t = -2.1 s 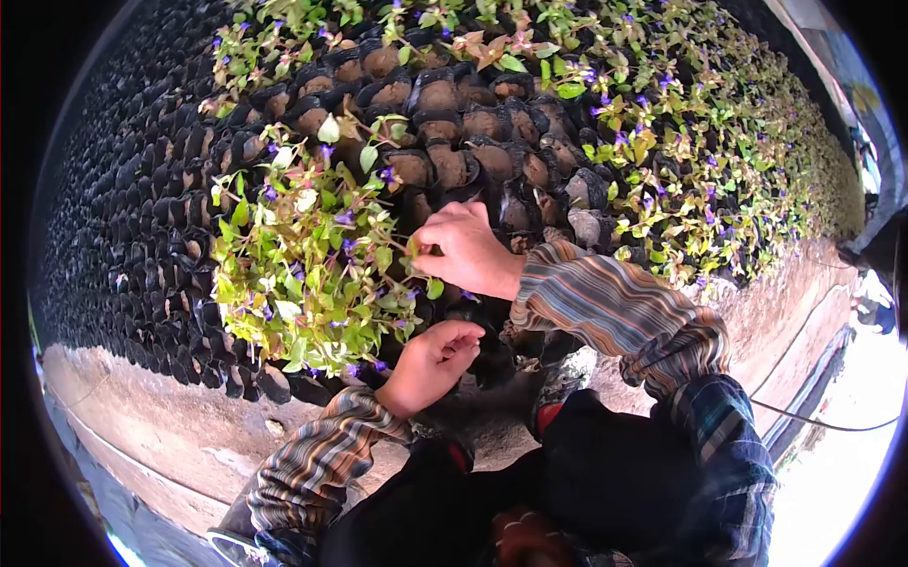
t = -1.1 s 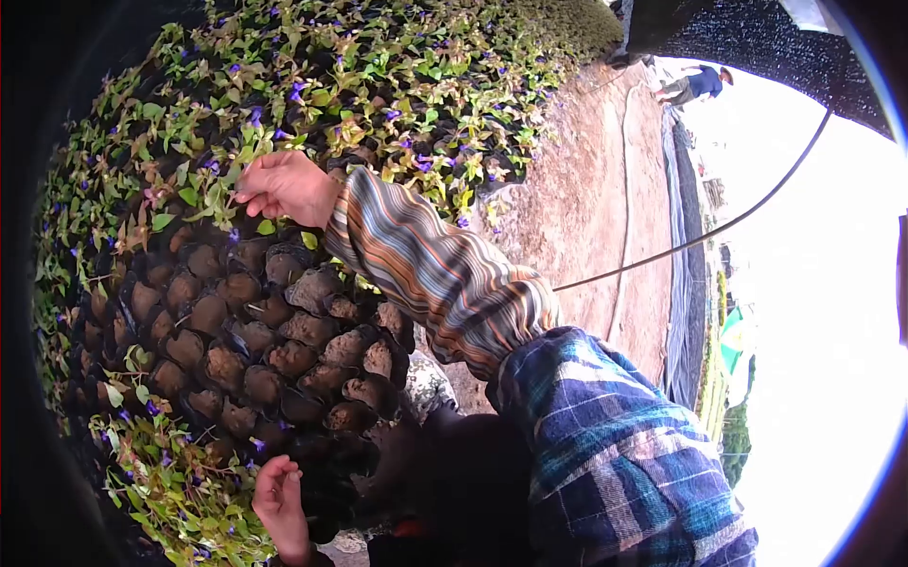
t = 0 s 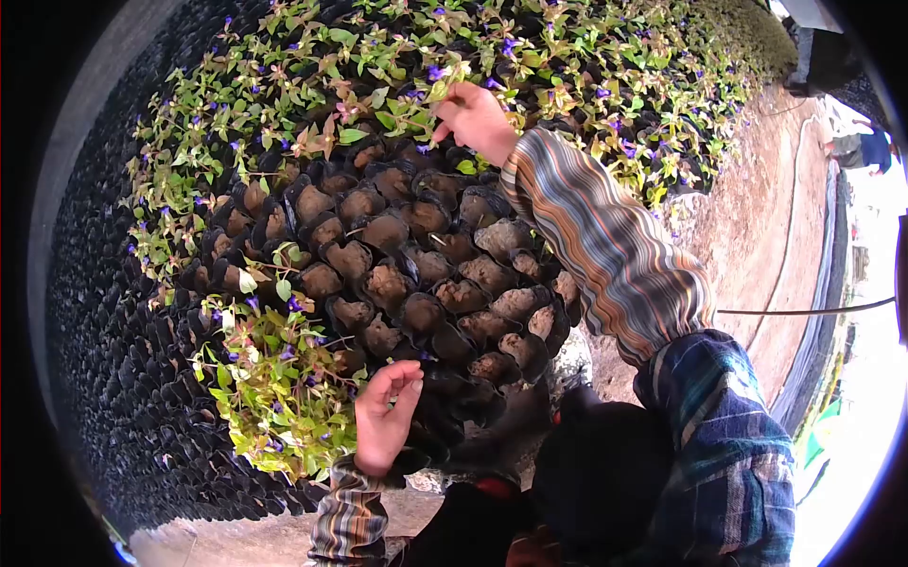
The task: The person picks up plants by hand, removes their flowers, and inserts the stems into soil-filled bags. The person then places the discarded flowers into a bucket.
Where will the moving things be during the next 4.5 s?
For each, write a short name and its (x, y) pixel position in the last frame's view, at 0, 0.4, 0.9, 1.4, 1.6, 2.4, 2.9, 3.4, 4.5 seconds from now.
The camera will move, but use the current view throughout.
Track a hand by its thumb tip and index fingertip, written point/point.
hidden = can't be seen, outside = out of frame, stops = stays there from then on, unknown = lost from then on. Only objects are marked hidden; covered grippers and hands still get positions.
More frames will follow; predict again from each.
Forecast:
cutting with purple flower: (443, 85) (430, 111) (438, 106) hidden hidden hidden hidden hidden hidden
cutting with pale leaves: hidden (396, 165) (396, 165) (389, 165) (409, 122) (417, 110) hidden hidden hidden
leafy green cutting: (285, 268) (285, 268) (285, 268) (285, 268) (285, 268) (285, 268) (277, 274) (384, 115) (391, 124)
left hand: (419, 384)/(416, 365) (435, 384)/(432, 367) (437, 388)/(433, 369) (440, 393)/(437, 374) (432, 397)/(429, 378) stops
right hand: (432, 109)/(428, 110) (449, 118)/(453, 115) (454, 130)/(456, 123) (398, 168)/(389, 156) (422, 144)/(420, 140) (430, 149)/(434, 149) (273, 268)/(281, 257) (364, 138)/(371, 133) (377, 146)/(388, 130)

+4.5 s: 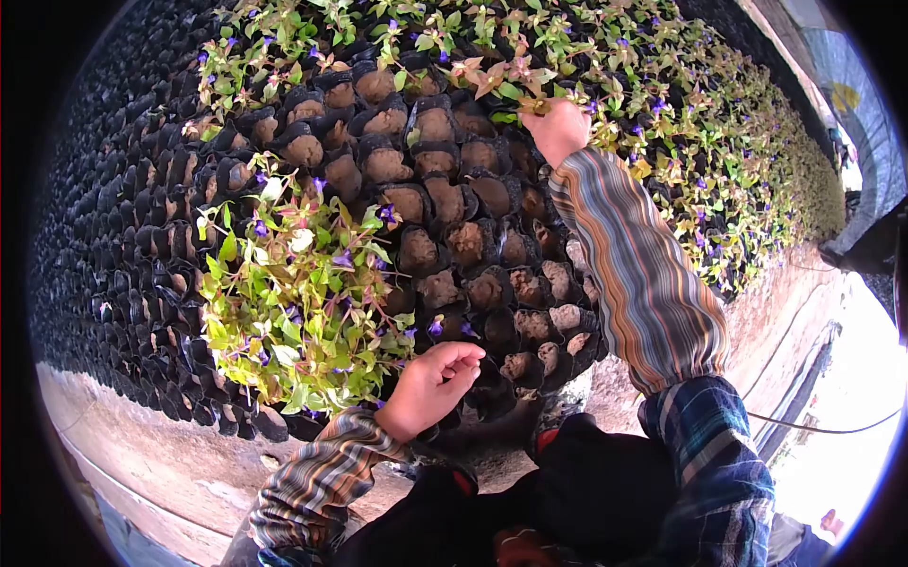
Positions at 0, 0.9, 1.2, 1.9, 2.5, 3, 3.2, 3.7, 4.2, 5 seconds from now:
pile of flowering cuttings: (301, 295) (301, 295) (301, 295) (301, 295) (283, 289) (277, 297) (273, 298) (271, 278) stops
thin-stemmed cutting: hidden (382, 219) (494, 134) (465, 103) hidden hidden hidden hidden hidden hidden
long-stemmed green cutting: hidden hidden hidden hidden hidden hidden (290, 252) (392, 247) (454, 241) (454, 252)
small narrow-leaved cutting: hidden hidden hidden hidden hidden hidden hidden (417, 196) (470, 218) (472, 195)
left hand: (474, 372)/(479, 355) (381, 353)/(377, 322) (381, 350)/(374, 320) (381, 346)/(375, 315) (345, 350)/(338, 323) (305, 351)/(295, 325) (315, 354)/(307, 331) (385, 279)/(358, 235) (451, 251)/(449, 226) (436, 267)/(431, 254)
right hand: (519, 116)/(534, 109) (398, 226)/(400, 216) (499, 137)/(503, 135) (486, 108)/(492, 113) (340, 214)/(328, 201) (310, 224)/(319, 216) (298, 233)/(306, 235) (452, 211)/(438, 208) (481, 232)/(466, 217) (479, 214)/(479, 221)

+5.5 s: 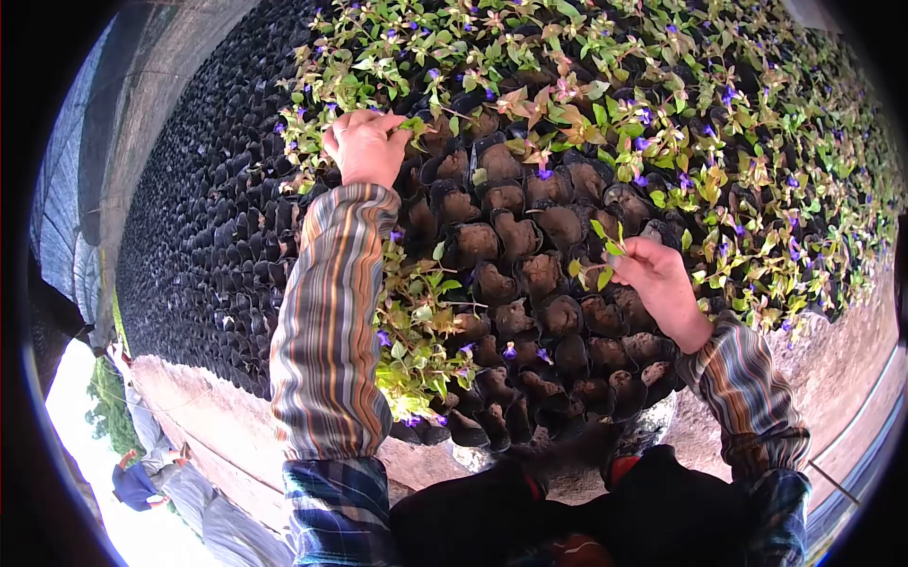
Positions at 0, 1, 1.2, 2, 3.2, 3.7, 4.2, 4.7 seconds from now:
small narrow-leaved cutting: (609, 248) (609, 256) (590, 242) (353, 127) hidden hidden hidden hidden
yellow-green flowering cutting: hidden hidden hidden hidden (376, 233) (457, 442) (666, 407) (700, 360)
left hand: (406, 135)/(399, 124) (591, 279)/(582, 230) (578, 270)/(579, 248) (392, 152)/(392, 146) (375, 220)/(362, 217) (458, 444)/(454, 431) (556, 486)/(560, 476) (557, 489)/(562, 475)
right hand: (612, 260)/(605, 262) (616, 271)/(606, 266) (592, 261)/(586, 259) (614, 282)/(605, 274) (559, 324)/(552, 318) (540, 475)/(527, 466) (666, 404)/(663, 397) (701, 358)/(703, 358)

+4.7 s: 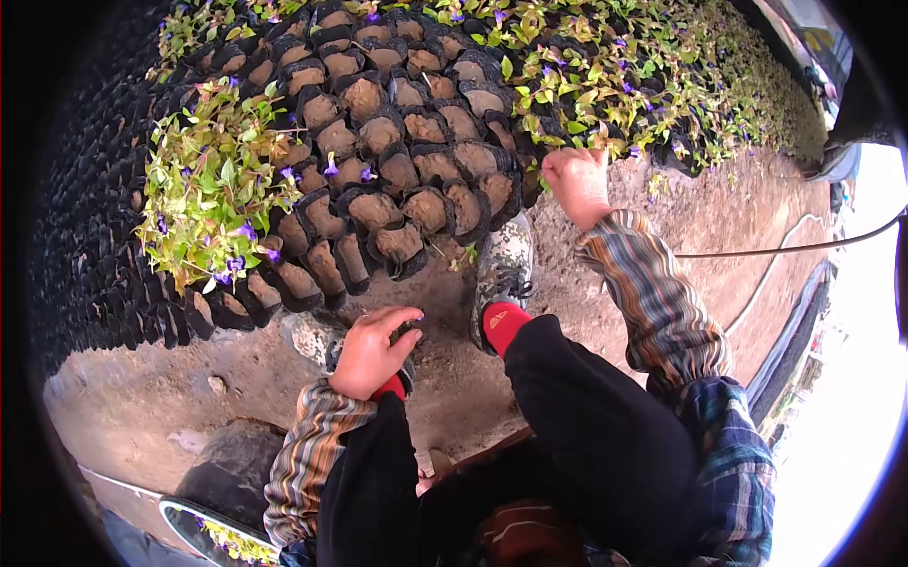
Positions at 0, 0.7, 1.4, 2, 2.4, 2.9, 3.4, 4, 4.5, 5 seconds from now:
pile of flowering cuttings: (216, 181) (214, 164) (170, 201) stops
yellow-green flowering cutting: (543, 167) (517, 124) hidden hidden hidden hidden hidden hidden hidden hidden
small yellowish cutting: hidden hidden (282, 135) (532, 123) (530, 127) (512, 130) hidden hidden hidden hidden
pink-stemmed cutting: hidden hidden hidden hidden hidden hidden (256, 146) (395, 150) (379, 145) (492, 92)
branched red-stemmed cutting: hidden hidden hidden hidden hidden hidden hidden (398, 175) (410, 207) (394, 208)
left hand: (417, 337)/(417, 316) (227, 238)/(224, 195) (224, 230)/(204, 190) (367, 308)/(369, 299) (358, 334)/(362, 323) (350, 336)/(353, 326) (351, 334)/(352, 324) stops
right hand: (546, 171)/(549, 172) (498, 175)/(492, 154) (295, 138)/(299, 132) (520, 142)/(524, 139) (520, 137)/(526, 135) (502, 141)/(509, 135) (281, 154)/(271, 135) (421, 160)/(413, 149) (396, 159)/(389, 153) (492, 91)/(483, 88)

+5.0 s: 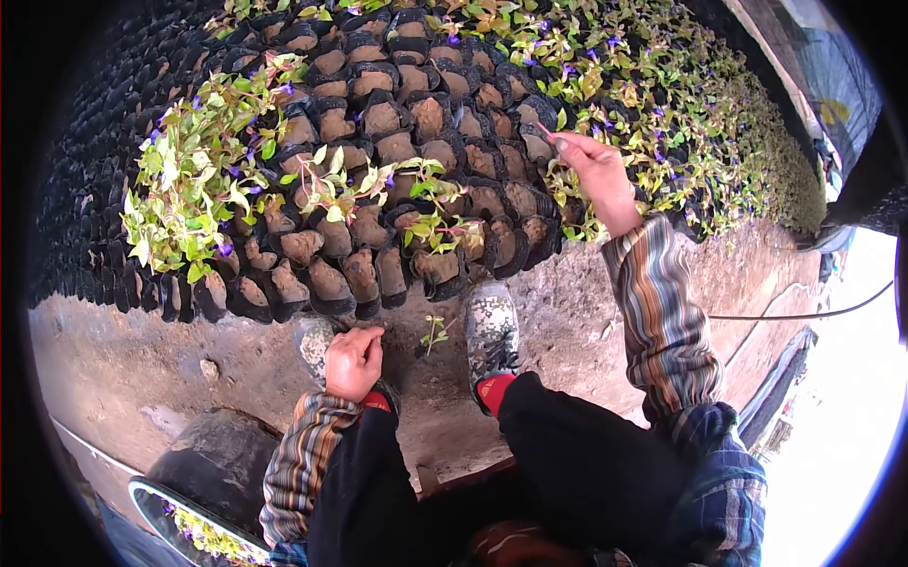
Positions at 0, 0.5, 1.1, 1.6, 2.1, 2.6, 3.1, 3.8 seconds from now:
pink-stemmed cutting: (556, 145) (578, 117) (561, 123) hidden hidden hidden hidden hidden
branched red-stemmed cutting: (443, 231) (443, 231) (443, 231) (434, 230) (527, 129) (548, 114) (543, 106) hidden
right hand: (557, 145)/(548, 139) (547, 146)/(549, 149) (546, 152)/(546, 150) (451, 228)/(453, 219) (538, 135)/(537, 132) (556, 118)/(556, 122) (532, 102)/(537, 93) (437, 190)/(429, 186)

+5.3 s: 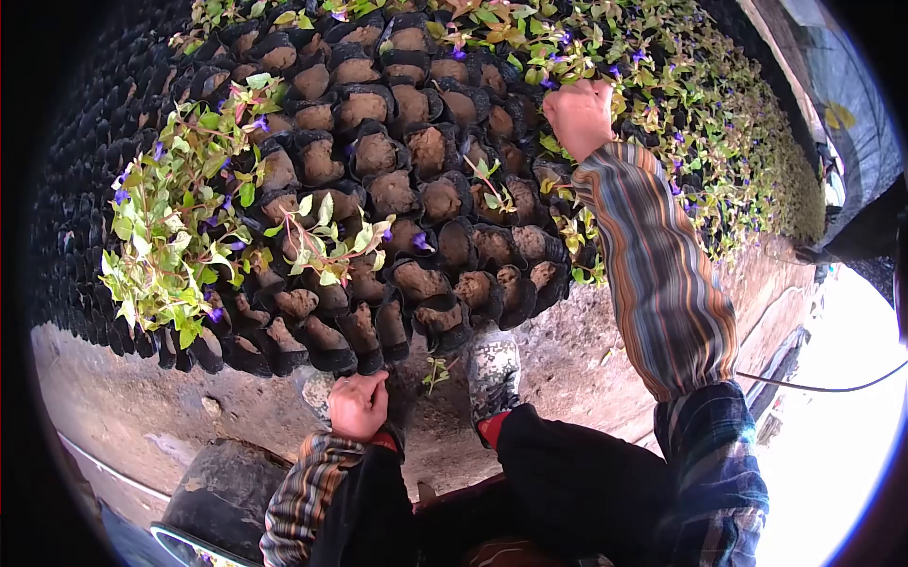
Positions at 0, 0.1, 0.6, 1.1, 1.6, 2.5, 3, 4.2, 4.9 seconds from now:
small pale-stemmed cutting: (490, 184) (490, 184) (476, 176) (518, 77) (523, 45) hidden hidden hidden hidden
broad-leaved red-stemmed cutting: (312, 237) (312, 237) (312, 237) (312, 237) (312, 237) (302, 208) (438, 142) (469, 96) hidden
reddish yellow-leaved cutting: hidden hidden hidden hidden hidden (330, 239) (374, 234) (374, 234) (533, 160)
right hand: (552, 110)/(553, 113) (548, 108)/(548, 112) (479, 193)/(495, 182) (527, 78)/(526, 76) (509, 73)/(507, 76) (286, 186)/(287, 190) (452, 123)/(432, 122) (460, 125)/(458, 117) (541, 161)/(541, 159)

